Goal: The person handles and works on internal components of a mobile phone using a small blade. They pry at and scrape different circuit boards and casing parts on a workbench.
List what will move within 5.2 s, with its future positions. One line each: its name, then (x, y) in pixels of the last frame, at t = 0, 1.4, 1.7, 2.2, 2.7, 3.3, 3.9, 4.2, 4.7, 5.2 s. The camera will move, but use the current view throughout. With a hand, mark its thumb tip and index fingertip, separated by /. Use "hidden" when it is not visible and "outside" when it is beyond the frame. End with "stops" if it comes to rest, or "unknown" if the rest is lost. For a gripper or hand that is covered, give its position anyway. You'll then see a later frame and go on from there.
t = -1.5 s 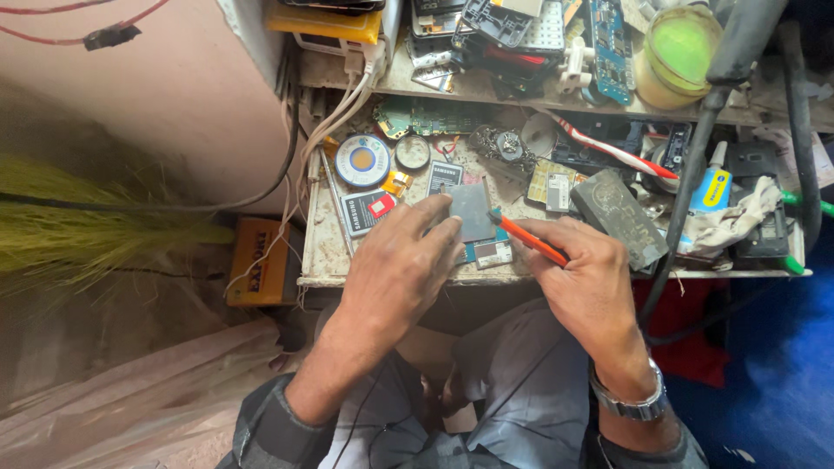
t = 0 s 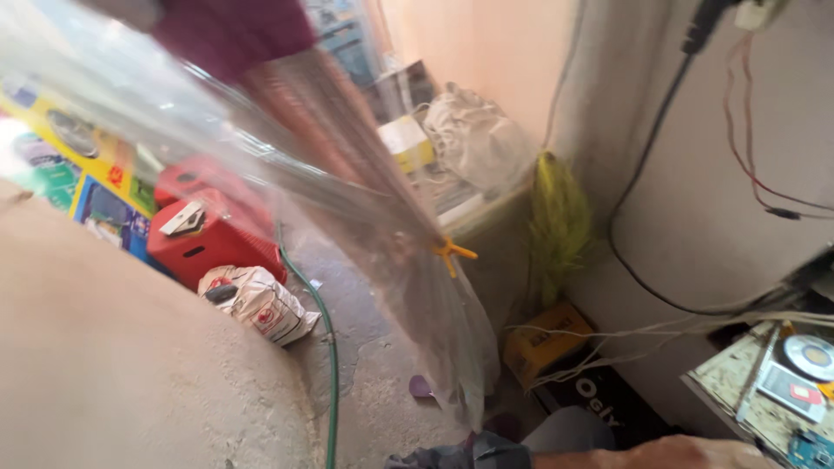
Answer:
orange utility knife: hidden (560, 238) (541, 239) (532, 247) (527, 246) (521, 237) (596, 242) (557, 256) (530, 267) (536, 267)
dark grey rectangular block: hidden (539, 236) (523, 235) (519, 233) (515, 230) (512, 220) (507, 228) stops
left hand: outside (466, 330)/(472, 309) (438, 308)/(444, 280) (434, 319)/(444, 283) (440, 322)/(451, 287) (441, 323)/(452, 291) (425, 312)/(433, 288) (450, 261)/(446, 217) (462, 252)/(460, 186) (460, 258)/(460, 178)
right hand: (584, 290)/(591, 251) (533, 253)/(552, 220) (514, 260)/(535, 219) (514, 261)/(540, 218) (510, 259)/(540, 221) (503, 244)/(536, 214) (567, 234)/(590, 225) (540, 250)/(564, 223) (511, 273)/(546, 225) (514, 268)/(545, 227)

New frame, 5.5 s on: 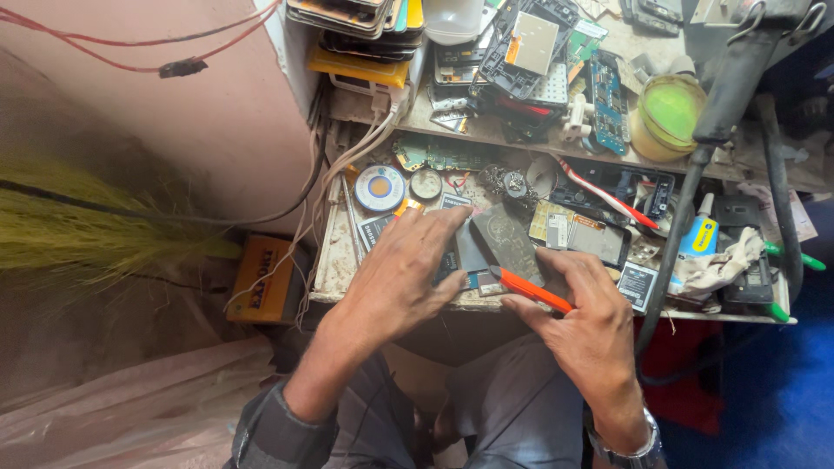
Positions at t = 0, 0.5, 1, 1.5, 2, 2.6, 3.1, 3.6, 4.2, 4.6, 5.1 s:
orange utility knife: (534, 290) (591, 293) (591, 278) (565, 291) (663, 289) (651, 283) (647, 283) (644, 283) (641, 282) (658, 287) (666, 290)
left hand: (462, 276)/(468, 206) (455, 285)/(464, 226) (434, 317)/(443, 281) (467, 300)/(468, 284) (475, 302)/(471, 281) (470, 293)/(466, 276) (456, 284)/(452, 267) (456, 281)/(453, 265) (460, 278)/(455, 261) (409, 352)/(408, 328) (393, 294)/(367, 290)
right hand: (508, 301)/(542, 253) (582, 291)/(597, 266) (588, 285)/(608, 264) (551, 286)/(562, 260) (606, 283)/(581, 272) (599, 282)/(575, 272) (596, 282)/(574, 275) (595, 282)/(575, 275) (594, 284)/(574, 274) (618, 310)/(595, 294) (644, 320)/(634, 299)

